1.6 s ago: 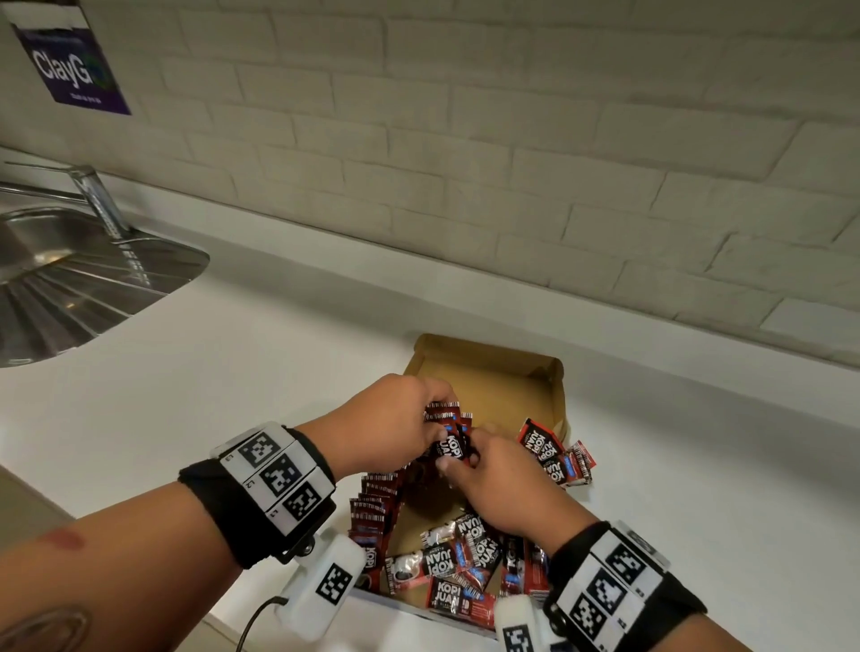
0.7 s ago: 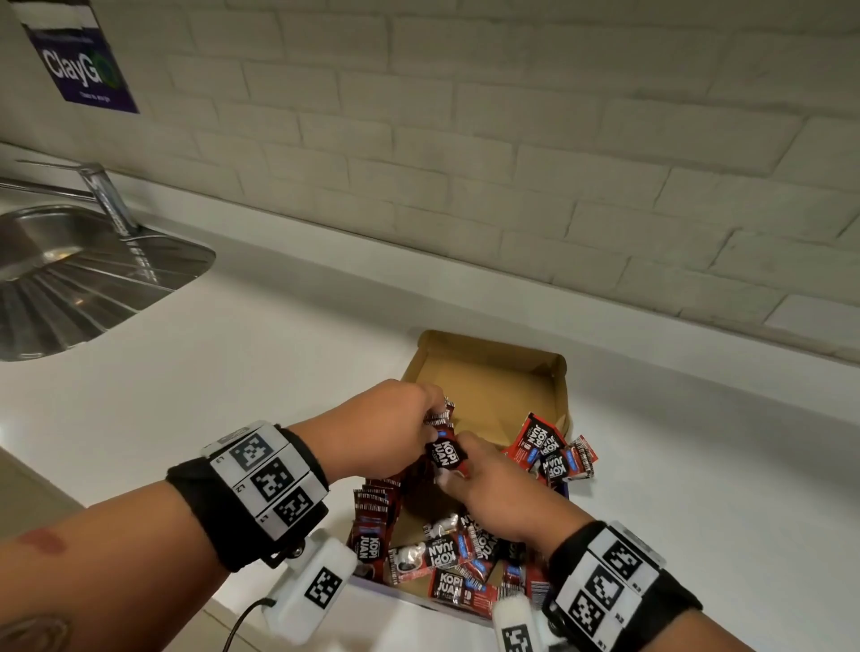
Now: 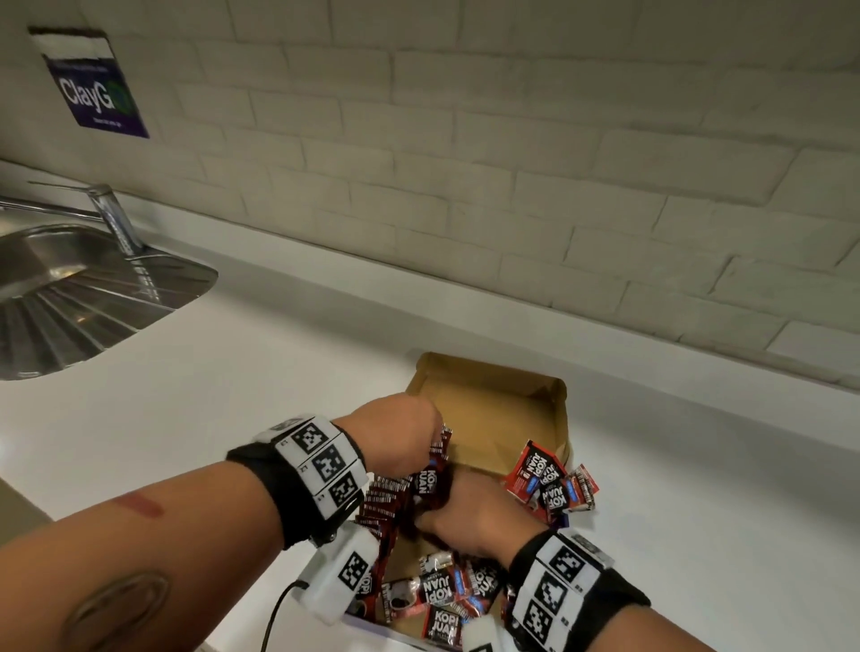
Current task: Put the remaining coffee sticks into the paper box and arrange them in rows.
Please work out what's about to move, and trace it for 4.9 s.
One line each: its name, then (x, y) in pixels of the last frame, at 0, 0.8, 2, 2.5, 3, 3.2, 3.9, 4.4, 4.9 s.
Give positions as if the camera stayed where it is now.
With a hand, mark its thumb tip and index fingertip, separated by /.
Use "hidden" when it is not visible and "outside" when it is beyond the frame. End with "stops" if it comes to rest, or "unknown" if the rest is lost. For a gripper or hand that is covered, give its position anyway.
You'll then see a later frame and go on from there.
left hand: (427, 454)/(426, 447) (427, 460)/(438, 445) (436, 406)/(445, 420) (434, 399)/(438, 410) (396, 419)/(401, 424) (414, 427)/(419, 436) (414, 426)/(429, 435) (390, 413)/(397, 417) (370, 443)/(378, 431)
right hand: (418, 518)/(422, 494) (417, 512)/(435, 483) (419, 504)/(430, 479) (414, 511)/(426, 485) (414, 521)/(416, 509) (409, 517)/(412, 511) (405, 518)/(435, 479) stops

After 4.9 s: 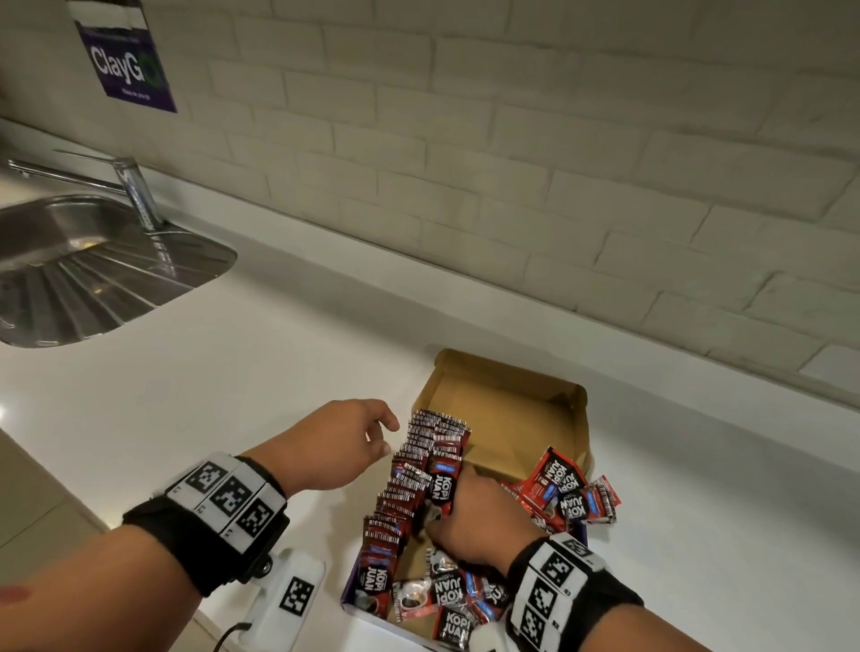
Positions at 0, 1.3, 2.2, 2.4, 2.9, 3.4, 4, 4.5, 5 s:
red and black Kopi Juan coffee stick: hidden hidden hidden hidden hidden (452, 558) (452, 558) (458, 563) (502, 596)
red and black Kopi Juan coffee stick: hidden hidden hidden hidden hidden (440, 588) (440, 588) (440, 588) (483, 576)
left hand: (390, 439)/(399, 427) (440, 553)/(438, 470) (442, 550)/(428, 463) (446, 554)/(434, 469) (453, 564)/(443, 480) (413, 498)/(393, 425) (383, 520)/(366, 443) (389, 541)/(388, 503) (456, 589)/(453, 572)
right hand: (426, 520)/(445, 477) (432, 519)/(442, 483) (424, 519)/(443, 483) (427, 518)/(442, 482) (444, 498)/(452, 479) (426, 518)/(440, 482) (480, 511)/(473, 479) (461, 586)/(471, 535) (513, 575)/(509, 563)

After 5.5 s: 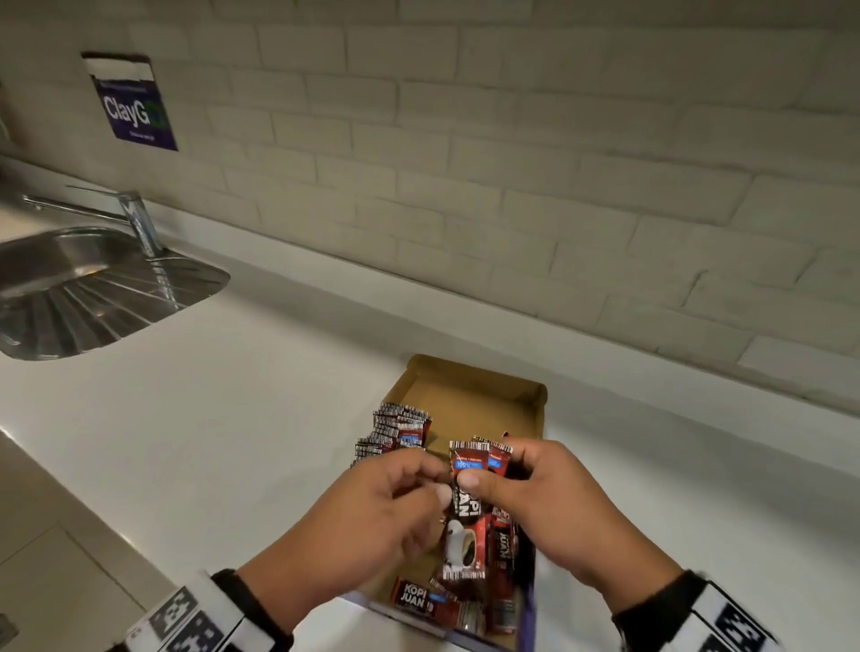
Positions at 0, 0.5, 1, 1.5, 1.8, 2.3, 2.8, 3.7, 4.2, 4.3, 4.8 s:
red and black Kopi Juan coffee stick: (466, 508) (460, 513) (431, 492) (437, 485) (441, 454) (403, 501) (401, 475) (395, 480) (398, 479) stops
red and black Kopi Juan coffee stick: (496, 461) (491, 468) (521, 502) (521, 498) (476, 503) (416, 525) (411, 486) hidden hidden hidden hidden
left hand: (450, 487)/(459, 488) (450, 469)/(442, 460) (416, 451)/(415, 438) (431, 442)/(432, 432) (436, 437)/(440, 440) (405, 482)/(403, 477) (397, 444)/(393, 453) (388, 409)/(420, 399) (386, 406)/(408, 386) (398, 433)/(409, 398) (395, 522)/(389, 463)
right hand: (452, 475)/(458, 471) (451, 483)/(463, 486) (524, 454)/(495, 466) (505, 505)/(487, 477) (460, 521)/(479, 516) (413, 555)/(435, 528) (407, 534)/(422, 515) (385, 495)/(419, 508) (387, 503)/(407, 507) (390, 506)/(407, 506) (395, 509)/(414, 500)

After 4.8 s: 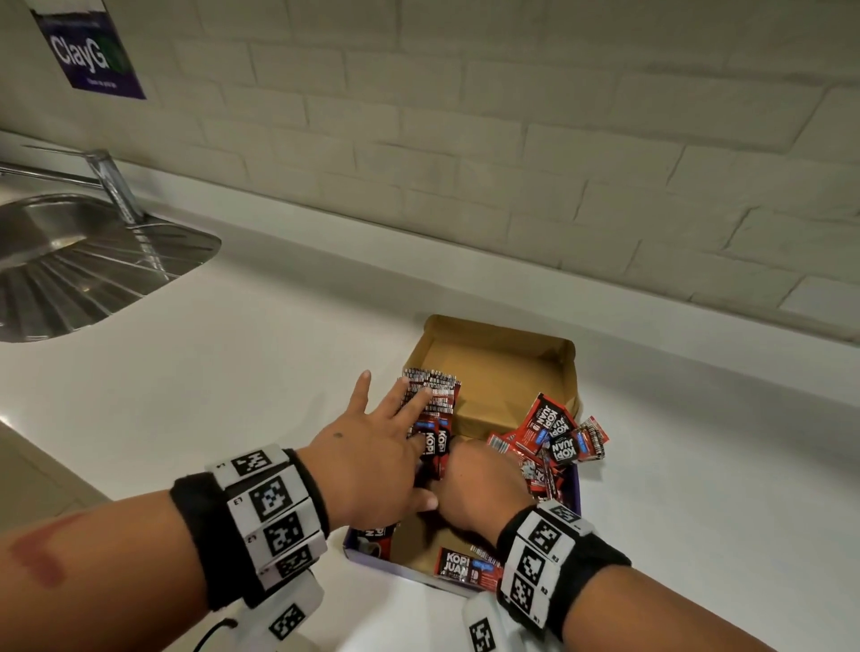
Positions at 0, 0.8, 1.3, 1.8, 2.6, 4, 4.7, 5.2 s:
left hand: (435, 494)/(420, 432) (434, 487)/(410, 441) (443, 485)/(434, 441) (444, 494)/(445, 452) (437, 488)/(422, 448) (442, 421)/(442, 364) (437, 415)/(453, 366) (413, 383)/(425, 346)
right hand: (429, 478)/(446, 467) (430, 479)/(443, 464) (436, 486)/(446, 455) (431, 487)/(444, 454) (417, 484)/(446, 448) (434, 464)/(445, 446) (426, 474)/(442, 449) (418, 471)/(438, 448)

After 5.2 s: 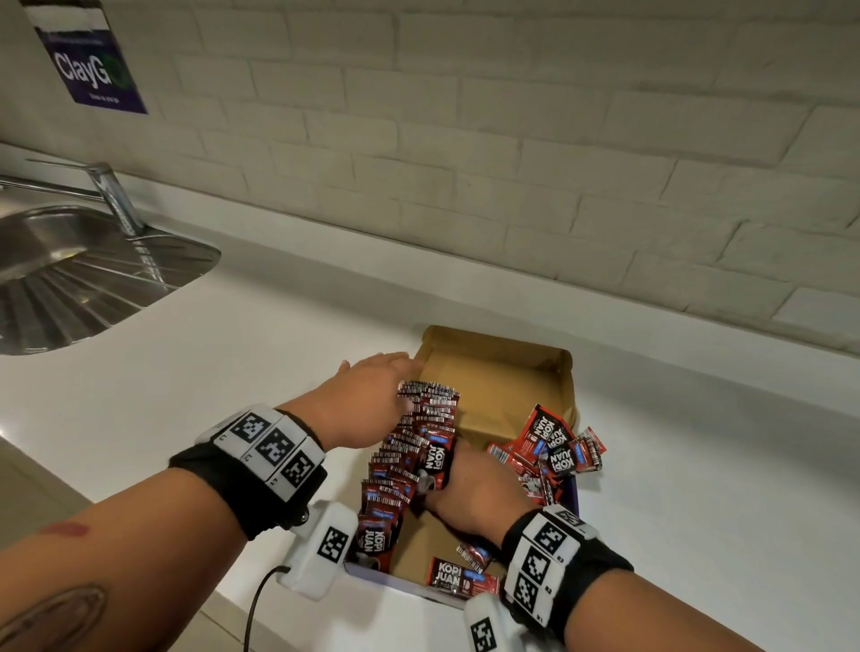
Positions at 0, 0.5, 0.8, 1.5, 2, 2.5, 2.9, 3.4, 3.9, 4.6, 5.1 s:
red and black Kopi Juan coffee stick: hidden hidden hidden hidden hidden hidden hidden (481, 533) (502, 537) (520, 502) (534, 477)
red and black Kopi Juan coffee stick: hidden hidden hidden hidden hidden hidden hidden hidden hidden (534, 470) (580, 475)
left hand: (411, 396)/(423, 359) (354, 436)/(368, 394) (353, 440)/(370, 398) (321, 548)/(343, 446) (342, 575)/(357, 456) (361, 576)/(359, 445) (344, 570)/(346, 446) (360, 506)/(383, 451) (490, 543)/(481, 535) (535, 537)/(521, 544) (539, 507)/(520, 505)
right hand: (417, 484)/(437, 460) (407, 466)/(427, 470) (407, 467)/(436, 465) (432, 549)/(409, 509) (405, 558)/(385, 538) (365, 580)/(344, 528) (402, 584)/(357, 540) (542, 519)/(513, 503) (605, 527)/(587, 521) (540, 469)/(511, 447) (599, 466)/(599, 473)

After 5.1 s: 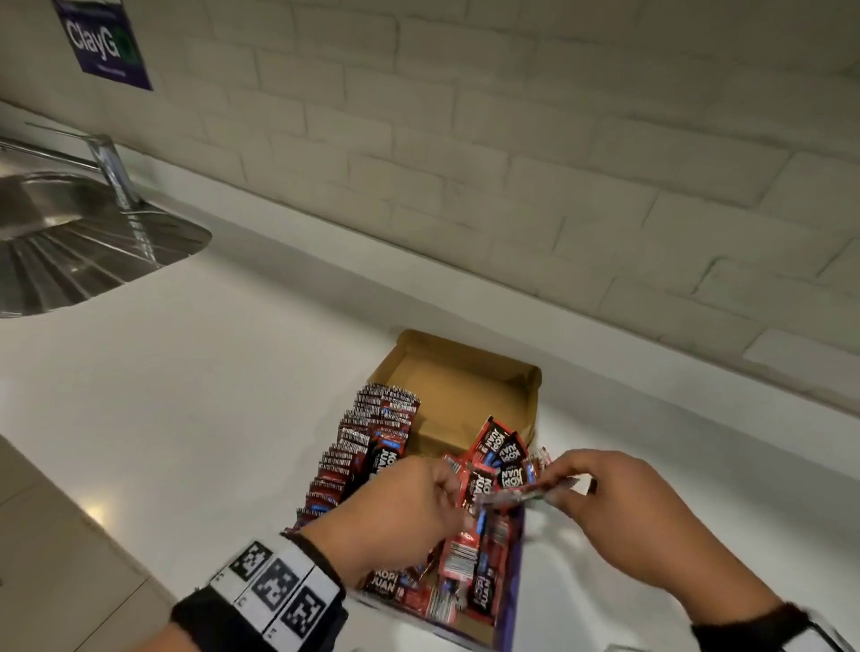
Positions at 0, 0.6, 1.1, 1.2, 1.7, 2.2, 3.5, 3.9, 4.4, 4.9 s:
red and black Kopi Juan coffee stick: (476, 491) (478, 482) (467, 488) (470, 485) (481, 517) (496, 513) (564, 551) (506, 490) (499, 493) (510, 486)
red and black Kopi Juan coffee stick: (521, 493) (557, 478) (533, 493) (534, 495) (554, 509) (518, 518) (572, 555) (511, 496) (504, 497) (514, 490)
red and black Kopi Juan coffee stick: hidden hidden hidden hidden hidden hidden (491, 513) (483, 505) (427, 434) (446, 492)
left hand: (476, 522)/(457, 518) (447, 487)/(477, 475) (469, 494)/(468, 451) (471, 492)/(468, 438) (488, 511)/(499, 481) (487, 501)/(481, 457) (470, 506)/(491, 505) (459, 493)/(478, 486) (418, 433)/(411, 457) (429, 469)/(441, 447)
right hand: (541, 487)/(539, 493) (555, 514)/(536, 485) (541, 503)/(537, 517) (543, 504)/(538, 516) (550, 489)/(536, 484) (515, 516)/(495, 488) (549, 527)/(510, 524) (483, 531)/(448, 487) (463, 490)/(456, 474) (472, 507)/(470, 471)

